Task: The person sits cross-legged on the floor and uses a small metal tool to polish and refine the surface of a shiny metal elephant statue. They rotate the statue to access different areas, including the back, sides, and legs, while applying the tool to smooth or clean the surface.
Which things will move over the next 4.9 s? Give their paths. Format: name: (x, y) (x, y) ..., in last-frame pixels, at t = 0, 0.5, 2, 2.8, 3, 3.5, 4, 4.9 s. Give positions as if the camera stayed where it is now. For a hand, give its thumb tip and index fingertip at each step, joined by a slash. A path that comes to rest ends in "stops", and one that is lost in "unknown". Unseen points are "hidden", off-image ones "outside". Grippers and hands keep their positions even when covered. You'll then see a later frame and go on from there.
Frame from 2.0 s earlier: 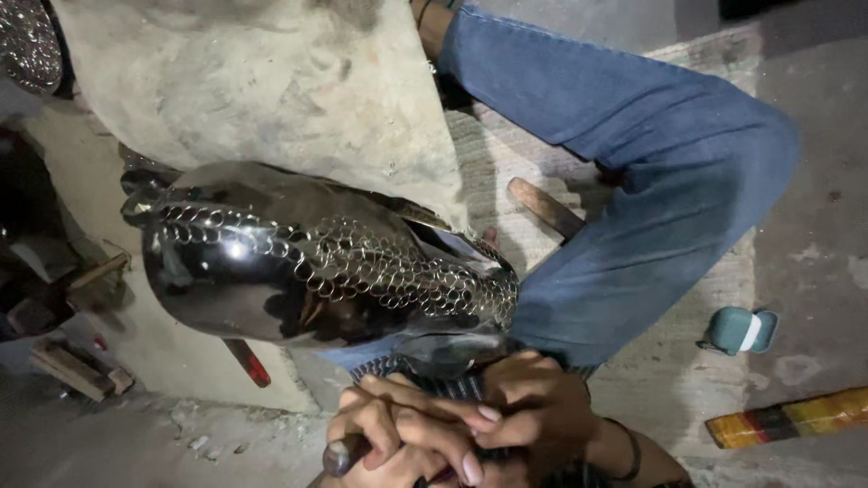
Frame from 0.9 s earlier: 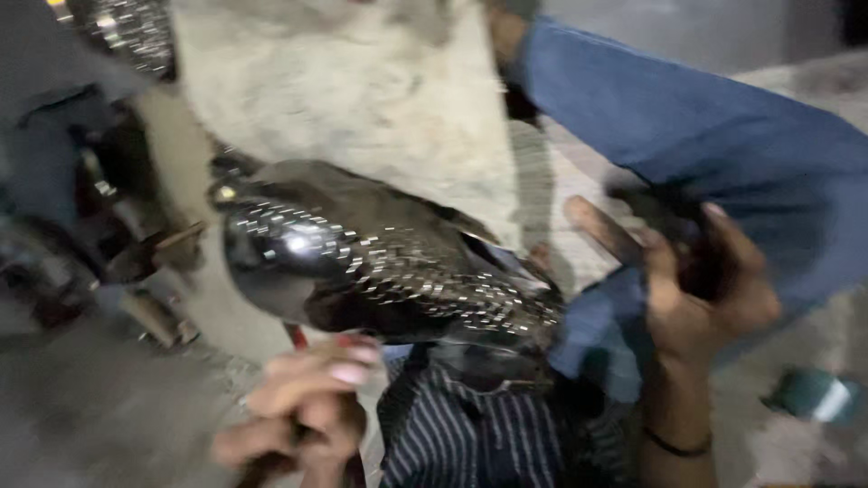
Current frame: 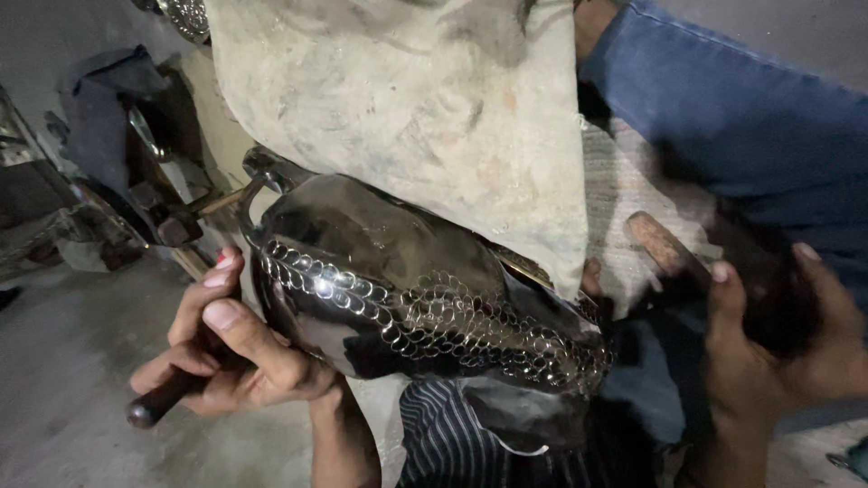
shiny black metal elephant statue: (414, 291) (406, 284) (296, 332) (296, 332) (296, 332) (296, 332) (296, 332) (301, 298)
metal divider compass: (762, 291) (715, 298) outside outside outside outside (187, 475) (231, 388)
wooden-handled engraving tool: (163, 397) (141, 426) (187, 271) (293, 217) (291, 214) (268, 204) (170, 270) (177, 236)
stack of engraved metal plates: (186, 16) (186, 16) (186, 16) (302, 138) (299, 135) (289, 131) (249, 155) (249, 155)
left hand: (213, 306)/(203, 348) (194, 344)/(166, 355) (196, 248)/(170, 257) (288, 192)/(311, 196) (293, 184)/(300, 184) (282, 188)/(260, 195) (186, 290)/(156, 249) (179, 250)/(190, 241)
right hand: (726, 288)/(800, 269) (696, 286)/(745, 265) outside/(136, 475) (319, 487)/(311, 468) outside/(313, 473) outside (208, 457)/(192, 427) (242, 392)/(242, 341)

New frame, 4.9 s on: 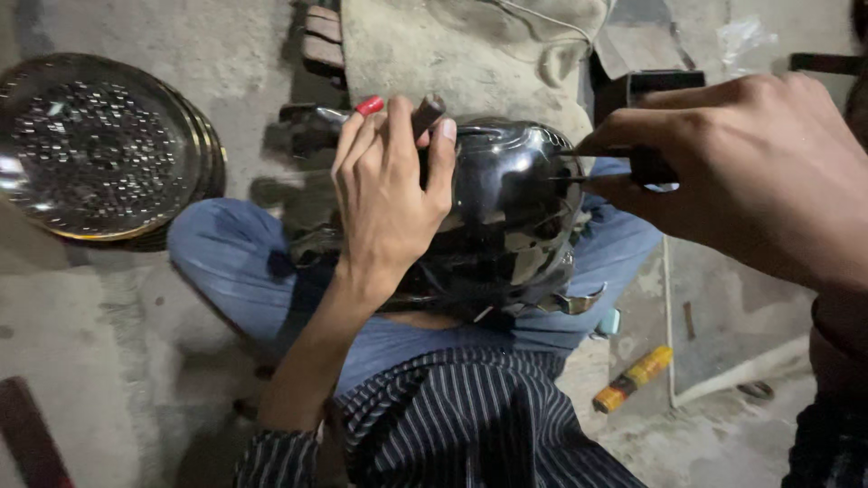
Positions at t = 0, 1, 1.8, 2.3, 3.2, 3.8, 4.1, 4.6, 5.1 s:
shiny black metal elephant statue: (461, 217) (453, 215) (453, 207) (450, 211) (442, 215) (449, 224) (450, 227) (462, 215) (463, 210)
metal divider compass: (627, 167) (615, 161) (586, 145) (594, 128) hidden hidden hidden (614, 175) (573, 152)
wooden-handled engraving tool: (425, 115) (422, 114) (419, 115) (414, 117) (412, 122) (417, 128) (415, 132) (433, 139) (436, 138)
left hand: (449, 122)/(420, 127) (445, 121)/(417, 127) (439, 116)/(416, 116) (436, 121)/(411, 120) (430, 123)/(409, 120) (435, 131)/(414, 131) (436, 132)/(416, 134) (440, 149)/(426, 128) (442, 151)/(430, 124)
right hand: (604, 191)/(605, 150) (601, 184)/(589, 145) (632, 132)/(579, 104) (608, 159)/(577, 122) (580, 152)/(591, 154) (596, 241)/(570, 203) (572, 215)/(591, 182) (607, 194)/(562, 153) (577, 91)/(533, 86)

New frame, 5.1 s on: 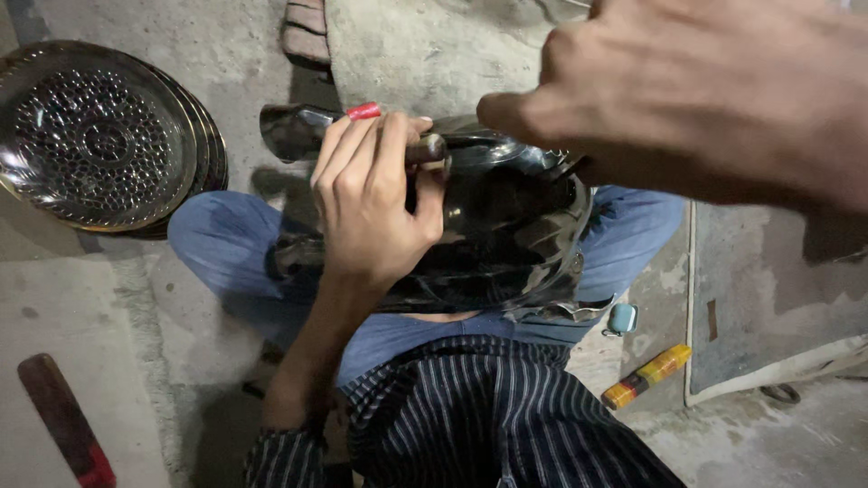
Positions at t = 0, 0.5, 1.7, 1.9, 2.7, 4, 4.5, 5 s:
shiny black metal elephant statue: (458, 217) (449, 238) (486, 254) (510, 265) (518, 250) (530, 248) (523, 247) (522, 250)
metal divider compass: (575, 165) hidden (652, 205) (694, 256) (686, 246) (675, 241) (670, 238) (653, 215)
wooden-handled engraving tool: (425, 149) (422, 151) (419, 178) (505, 273) (542, 222) (547, 227) (548, 227) (515, 242)
left hand: (431, 162)/(417, 135) (437, 165)/(415, 141) (453, 169)/(425, 126) (559, 258)/(501, 228) (588, 227)/(539, 217) (591, 225)/(541, 223) (594, 227)/(544, 222) (544, 292)/(541, 177)
right hand: (582, 98)/(534, 89) (596, 174)/(535, 136) (613, 224)/(632, 195) (641, 270)/(695, 214) (650, 266)/(671, 223) (642, 261)/(658, 218) (639, 260)/(657, 214) (637, 234)/(645, 198)

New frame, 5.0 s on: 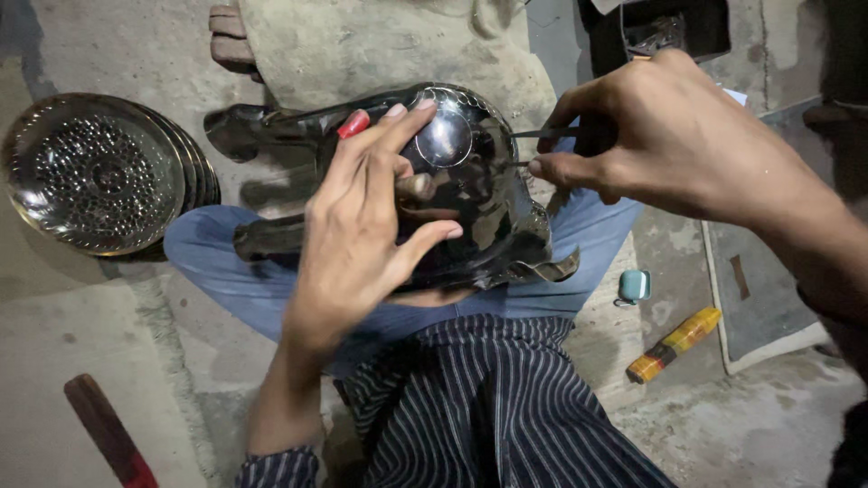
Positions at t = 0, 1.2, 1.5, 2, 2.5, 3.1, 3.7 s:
shiny black metal elephant statue: (423, 192) (399, 185) (401, 186) (403, 197) (410, 203) (426, 172) (433, 178)
metal divider compass: (570, 144) (548, 136) (518, 146) (512, 212) (533, 208) (560, 174) (513, 148)
wooden-handled engraving tool: (414, 186) (372, 146) (391, 128) (377, 128) (372, 128) (373, 137) (377, 135)
left hand: (463, 237)/(416, 112) (428, 138)/(396, 85) (410, 129)/(392, 82) (400, 135)/(394, 91) (400, 134)/(403, 88) (400, 127)/(406, 69) (405, 125)/(410, 73)
right hand: (552, 164)/(564, 129) (540, 156)/(557, 117) (546, 164)/(564, 135) (515, 244)/(495, 196) (520, 204)/(541, 179) (545, 195)/(530, 160) (554, 97)/(484, 78)

